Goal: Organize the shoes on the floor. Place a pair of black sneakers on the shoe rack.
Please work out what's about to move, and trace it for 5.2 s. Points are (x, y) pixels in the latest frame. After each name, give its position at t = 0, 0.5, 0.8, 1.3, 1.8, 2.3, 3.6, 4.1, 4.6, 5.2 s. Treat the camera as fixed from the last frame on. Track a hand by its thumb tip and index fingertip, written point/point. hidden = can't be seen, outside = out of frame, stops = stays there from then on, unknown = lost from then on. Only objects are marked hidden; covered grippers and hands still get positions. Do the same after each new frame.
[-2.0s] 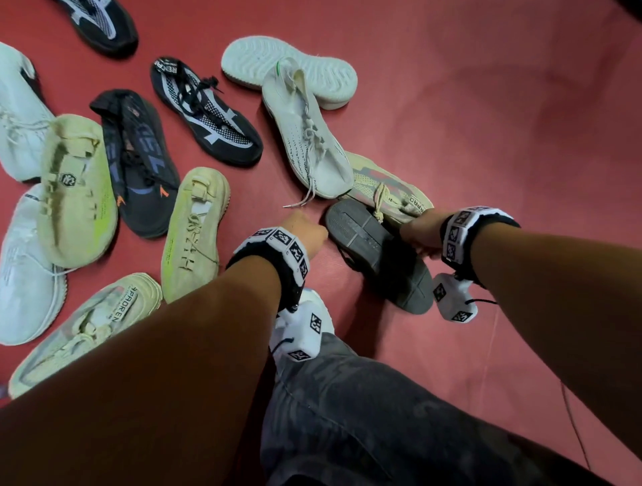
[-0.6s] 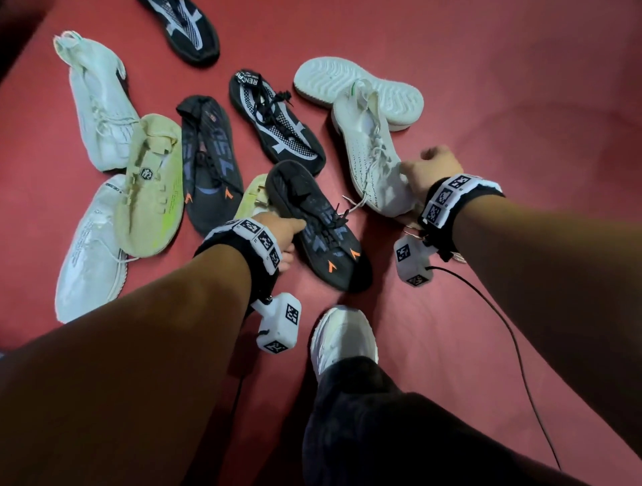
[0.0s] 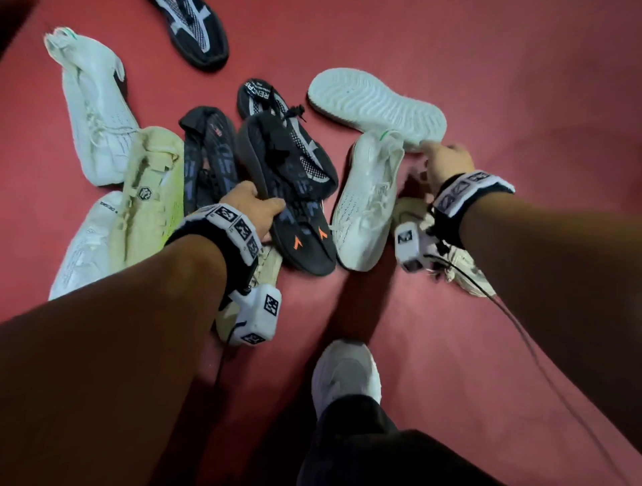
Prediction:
black sneaker with orange marks: (287, 192) (297, 198) (296, 198) (283, 203) (157, 218) (155, 229) (4, 319) hidden hidden hidden
black sneaker with orange marks: (211, 160) (211, 160) (211, 160) (211, 160) (211, 160) (218, 181) (205, 179) hidden hidden hidden
white sneaker with ribbed sole: (377, 106) (370, 102) (365, 95) (395, 90) (390, 93) (390, 93) (390, 93) hidden hidden hidden
left hand: (288, 199)/(269, 203) (287, 202)/(267, 196) (287, 206)/(263, 201) (272, 193)/(249, 200) (141, 220)/(142, 208) (157, 271)/(109, 247) outside unknown
right hand: (414, 139)/(419, 151) (421, 148)/(425, 124) (409, 148)/(419, 115) (416, 146)/(414, 151) (245, 186)/(250, 186) (223, 220)/(245, 218) (196, 223)/(209, 208) unknown

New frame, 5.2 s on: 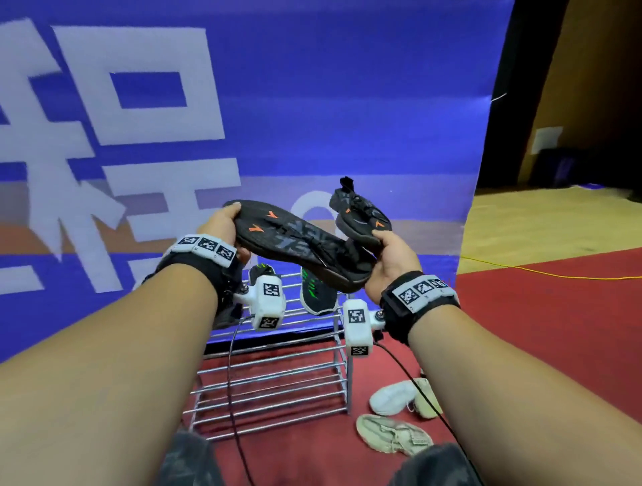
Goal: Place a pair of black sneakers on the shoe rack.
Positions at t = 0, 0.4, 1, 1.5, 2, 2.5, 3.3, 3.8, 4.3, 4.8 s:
black sneaker with orange marks: (299, 243) (235, 223) (171, 219) (79, 252) (59, 438) (145, 389) (189, 356) (181, 356) stops
black sneaker with orange marks: (359, 213) (299, 216) (253, 212) (194, 219) (184, 395) (232, 357) (236, 353) (234, 350) stops
left hand: (246, 202)/(244, 215) (195, 209)/(199, 205) (199, 250)/(190, 225) (134, 287)/(124, 268) (82, 417)/(84, 425) (144, 407)/(156, 405) (186, 377)/(187, 385) (180, 372)/(173, 372) (177, 376)/(177, 378) (198, 301)/(195, 300)
right hand: (370, 237)/(358, 233) (299, 238)/(291, 237) (243, 240)/(237, 238) (194, 244)/(191, 239) (207, 348)/(211, 357) (248, 368)/(247, 369) (229, 375)/(227, 380) (227, 370)/(227, 376) (241, 363)/(238, 370) (288, 283)/(287, 287)

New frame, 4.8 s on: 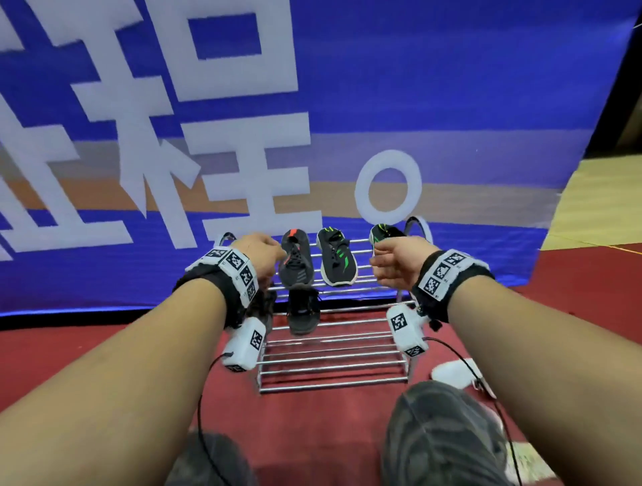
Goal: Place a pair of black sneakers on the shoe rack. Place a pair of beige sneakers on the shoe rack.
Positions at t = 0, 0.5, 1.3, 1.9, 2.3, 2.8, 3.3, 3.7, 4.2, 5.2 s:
beige sneaker with round logo: hidden (510, 375) (510, 375) (510, 375) (510, 375) (510, 375) (510, 375) (510, 374) (509, 372) (476, 362)
beige sneaker with lime stripe: hidden (534, 457) (534, 457) (534, 457) (531, 461) (530, 464) (541, 425) (543, 413) (542, 413) (565, 392)
left hand: (288, 259)/(284, 259) (363, 168)/(365, 165) (501, 274)/(506, 275) (479, 354)/(481, 357) (446, 386)/(442, 388) unknown
right hand: (376, 247)/(375, 251) (504, 185)/(507, 191) outside (595, 421)/(594, 428) (564, 442)/(580, 450) (561, 455)/(585, 462) (554, 410)/(567, 406) (529, 430)/(538, 436) (523, 437)/(529, 442) (581, 390)/(579, 398)

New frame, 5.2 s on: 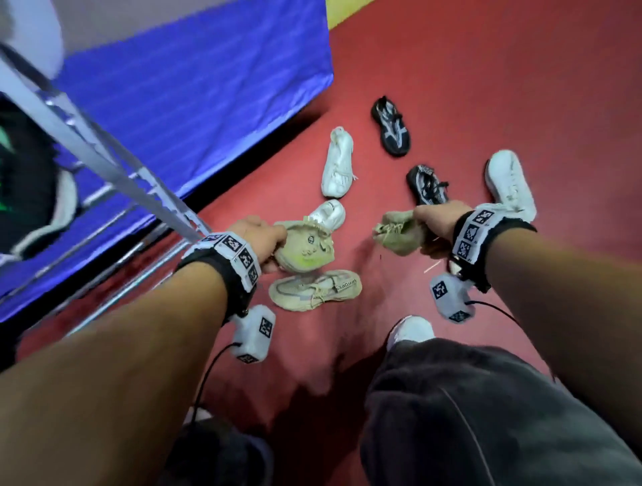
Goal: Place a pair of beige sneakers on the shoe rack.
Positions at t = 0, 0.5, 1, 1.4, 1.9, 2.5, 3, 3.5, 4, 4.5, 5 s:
beige sneaker with round logo: (302, 246) outside outside outside outside outside outside outside outside outside hidden
beige sneaker with lime stripe: (400, 233) (307, 218) (111, 402) (90, 284) (124, 254) (122, 253) (122, 253) (128, 250) (122, 249) (106, 248) (125, 247)
left hand: (284, 241)/(277, 236) (28, 356)/outside outside outside outside outside (16, 323)/(48, 323) (75, 332)/(78, 328) (77, 321)/(78, 313) (84, 321)/(53, 325) (81, 325)/(68, 329)
right hand: (415, 220)/(415, 230) (353, 176)/(353, 199) (134, 357)/(153, 392) (138, 303)/(142, 292) (150, 293)/(168, 295) (142, 347)/(162, 350) (67, 334)/(73, 332) (153, 260)/(172, 266) (148, 268)/(169, 258) (142, 270)/(157, 270) (154, 269)/(173, 266)

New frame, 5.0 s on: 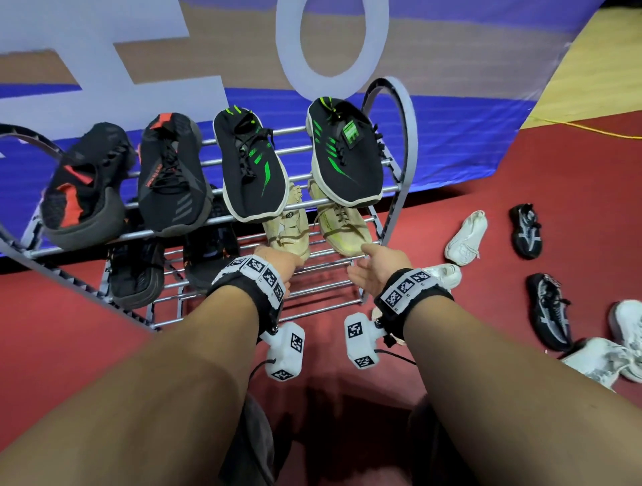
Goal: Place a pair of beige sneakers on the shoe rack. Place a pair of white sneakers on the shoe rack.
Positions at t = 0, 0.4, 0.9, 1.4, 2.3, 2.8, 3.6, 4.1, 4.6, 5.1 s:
white sneaker with ribbed sole: (628, 333) (628, 333) (628, 333) (628, 333) (628, 333) (628, 333) outside outside (638, 336) (626, 351)
white knit sneaker with green heel tab: (596, 362) (596, 362) (596, 362) (596, 362) (596, 362) (592, 369) (590, 335) (551, 336) (526, 339) (531, 337)
left hand: (305, 260)/(283, 259) (352, 241)/(342, 246) outside outside (600, 347)/(595, 345) (570, 381)/(561, 380) (564, 319)/(567, 316) (519, 315)/(521, 318) (498, 321)/(486, 316) (492, 322)/(495, 323)
right hand: (359, 249)/(361, 253) (463, 212)/(461, 216) outside outside outside (612, 385)/(607, 383) (639, 358)/(636, 360) (633, 373)/(631, 366) (617, 371)/(625, 350) (615, 354)/(617, 355)

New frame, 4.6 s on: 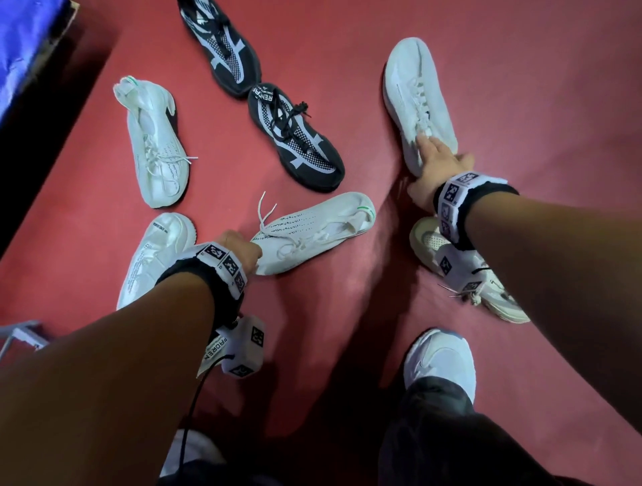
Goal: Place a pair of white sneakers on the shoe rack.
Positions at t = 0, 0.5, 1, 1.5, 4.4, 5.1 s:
white sneaker with ribbed sole: (419, 106) (416, 146) (406, 148) (401, 145) (225, 195) outside
white knit sneaker with green heel tab: (313, 233) (310, 232) (305, 234) (306, 231) (270, 258) (270, 258)
white sneaker with printed text: (155, 259) (155, 259) (155, 259) (155, 259) (150, 261) outside
left hand: (258, 254)/(249, 252) (251, 265)/(253, 264) (268, 229)/(268, 235) (277, 240)/(278, 244) (83, 323)/(87, 316) unknown
right hand: (418, 186)/(416, 142) (402, 171)/(408, 163) (392, 163)/(408, 152) (375, 198)/(379, 202) (226, 238)/(234, 242) unknown

